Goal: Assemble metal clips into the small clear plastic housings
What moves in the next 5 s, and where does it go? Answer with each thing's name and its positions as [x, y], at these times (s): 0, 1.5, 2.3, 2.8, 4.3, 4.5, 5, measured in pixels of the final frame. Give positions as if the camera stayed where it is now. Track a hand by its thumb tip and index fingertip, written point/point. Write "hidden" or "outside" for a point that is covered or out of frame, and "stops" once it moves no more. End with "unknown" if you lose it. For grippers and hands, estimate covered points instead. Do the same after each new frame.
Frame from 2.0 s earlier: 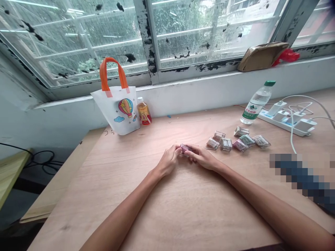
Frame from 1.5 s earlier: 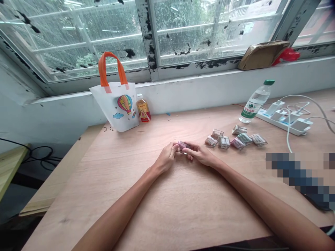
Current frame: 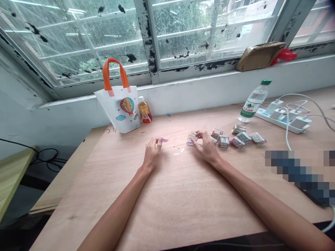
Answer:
pink plastic insert: [164, 140] [179, 147] [179, 148] [179, 150] [176, 151] [178, 150] [181, 151]
left hand: [161, 138]/[166, 141] [183, 153]/[179, 140] [181, 152]/[184, 141] [181, 153]/[184, 145] [178, 155]/[183, 148] [178, 154]/[183, 147] [182, 156]/[186, 144]
right hand: [193, 140]/[194, 136] [183, 148]/[180, 149] [182, 152]/[176, 153] [183, 152]/[179, 158] [181, 152]/[177, 156] [182, 150]/[181, 157] [184, 146]/[182, 153]

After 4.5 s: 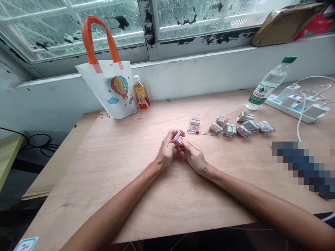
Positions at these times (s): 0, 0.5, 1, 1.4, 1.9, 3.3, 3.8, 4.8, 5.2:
pink plastic insert: [177, 139] [181, 140] [151, 127] [142, 126] hidden [133, 133] stops
beige plastic insert: [215, 129] [215, 129] [215, 129] [215, 129] [211, 127] [193, 134] [190, 136] [170, 133] [175, 141]
clear plastic housing: [215, 129] [215, 129] [215, 129] [215, 129] [211, 127] [193, 134] [191, 136] [197, 137] [198, 137]
left hand: [177, 144]/[183, 136] [181, 146]/[186, 133] [154, 131]/[153, 122] [146, 129]/[142, 122] [151, 132]/[147, 122] [166, 134]/[169, 133] [172, 143]/[176, 135] [166, 136]/[169, 131] [170, 137]/[176, 148]
right hand: [182, 139]/[179, 146] [184, 134]/[181, 142] [182, 138]/[179, 133] [153, 144]/[149, 142] [210, 132]/[211, 121] [190, 140]/[190, 130] [190, 142]/[188, 130] [196, 137]/[193, 134] [188, 145]/[185, 133]

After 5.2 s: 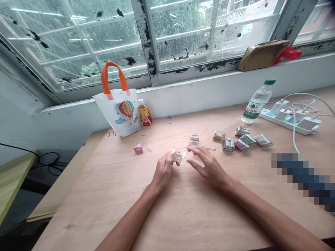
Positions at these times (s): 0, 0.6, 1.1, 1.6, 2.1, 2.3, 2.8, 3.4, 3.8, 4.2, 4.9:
beige plastic insert: [177, 157] [181, 155] [183, 164] [161, 150] [146, 149] stops
pale green plastic insert: [228, 144] [228, 144] [228, 144] [228, 144] [228, 144] [228, 144] [225, 144] [186, 162] [179, 156] [180, 155] [182, 154]
clear plastic housing: [228, 144] [228, 144] [228, 144] [228, 144] [228, 144] [228, 144] [225, 144] [186, 162] [181, 157] [181, 155] [183, 154]
left hand: [173, 153]/[179, 163] [182, 157]/[185, 160] [183, 160]/[186, 166] [164, 150]/[162, 148] [149, 153]/[147, 144] [148, 152]/[146, 142] [165, 154]/[170, 151] [190, 172]/[186, 167] [178, 158]/[176, 161] [178, 153]/[178, 159] [181, 154]/[183, 153]
right hand: [190, 160]/[186, 149] [186, 165]/[186, 161] [188, 163]/[183, 160] [182, 198]/[174, 182] [163, 178]/[160, 174] [165, 161]/[161, 152] [222, 151]/[222, 142] [194, 171]/[193, 159] [180, 163]/[179, 152] [181, 158]/[179, 152] [184, 149]/[183, 155]

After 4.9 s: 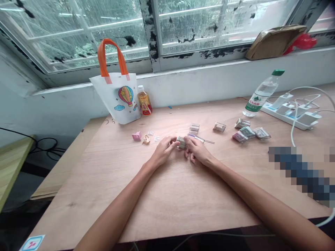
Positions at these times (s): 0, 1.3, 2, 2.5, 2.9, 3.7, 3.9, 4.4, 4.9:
pale green plastic insert: [181, 142] [169, 140] hidden hidden [155, 141] [179, 141] [179, 142] [174, 147] [178, 144]
clear plastic housing: [182, 142] [185, 140] [205, 151] [216, 154] stops
left hand: [180, 142]/[182, 142] [163, 133]/[166, 143] [156, 140]/[152, 142] [149, 140]/[154, 133] [150, 143]/[155, 137] [176, 145]/[175, 140] [178, 145]/[178, 138] [182, 150]/[182, 148] [176, 143]/[182, 144]
right hand: [183, 137]/[181, 144] [184, 143]/[184, 134] [207, 147]/[202, 145] [229, 127]/[225, 124] [196, 149]/[188, 148] [184, 147]/[181, 136] [183, 149]/[180, 135] [178, 158]/[170, 146] [184, 149]/[178, 140]

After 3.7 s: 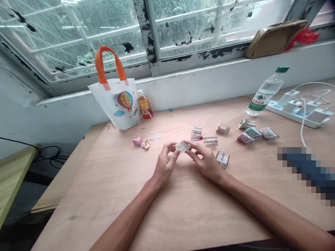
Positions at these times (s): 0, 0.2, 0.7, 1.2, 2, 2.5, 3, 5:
pale green plastic insert: [183, 146] [182, 147] [176, 154] [181, 151] [182, 154] [179, 152] [186, 156] [144, 150]
clear plastic housing: [222, 159] [222, 159] [222, 159] [222, 159] [222, 159] [222, 159] [222, 159] [222, 151]
left hand: [179, 151]/[178, 145] [181, 150]/[181, 142] [186, 156]/[185, 153] [180, 149]/[186, 149] [184, 151]/[188, 155] [180, 150]/[180, 156] [187, 156]/[187, 160] unknown
right hand: [187, 152]/[184, 141] [187, 154]/[183, 140] [182, 164]/[173, 152] [188, 154]/[181, 145] [187, 155]/[182, 151] [187, 154]/[181, 148] [192, 152]/[183, 145] [216, 161]/[210, 148]

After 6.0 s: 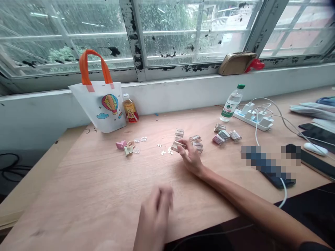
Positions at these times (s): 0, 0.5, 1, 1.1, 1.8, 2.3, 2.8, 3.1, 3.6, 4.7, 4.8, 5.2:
tan plastic insert: [176, 146] [174, 143] [166, 138] [164, 141] [141, 158] [144, 154] stops
clear plastic housing: [177, 146] [176, 143] [176, 139] [176, 138] [166, 147] [148, 145] [148, 145] [165, 136] [173, 127] stops
clear case with magenta insert: [218, 140] [218, 140] [218, 140] [218, 140] [218, 140] [218, 140] [218, 140] [218, 140] [218, 140] [218, 140] [221, 142] [161, 149]
left hand: [182, 206]/[186, 204] [171, 143]/[172, 152] [165, 136]/[164, 142] [166, 144]/[164, 144] [140, 159]/[142, 152] [144, 158]/[144, 149] [150, 154]/[150, 149] [166, 142]/[164, 139] [168, 130]/[166, 130] [148, 147]/[148, 139] [155, 150]/[155, 143] [155, 140]/[168, 142]
right hand: [179, 146]/[178, 143] [180, 138]/[177, 146] [179, 140]/[178, 134] [177, 143]/[180, 134] [168, 150]/[170, 138] [174, 150]/[174, 145] [175, 147]/[176, 148] [181, 140]/[181, 142] [182, 137]/[182, 136] [220, 146]/[222, 140] [223, 144]/[225, 135] [167, 157]/[161, 152]

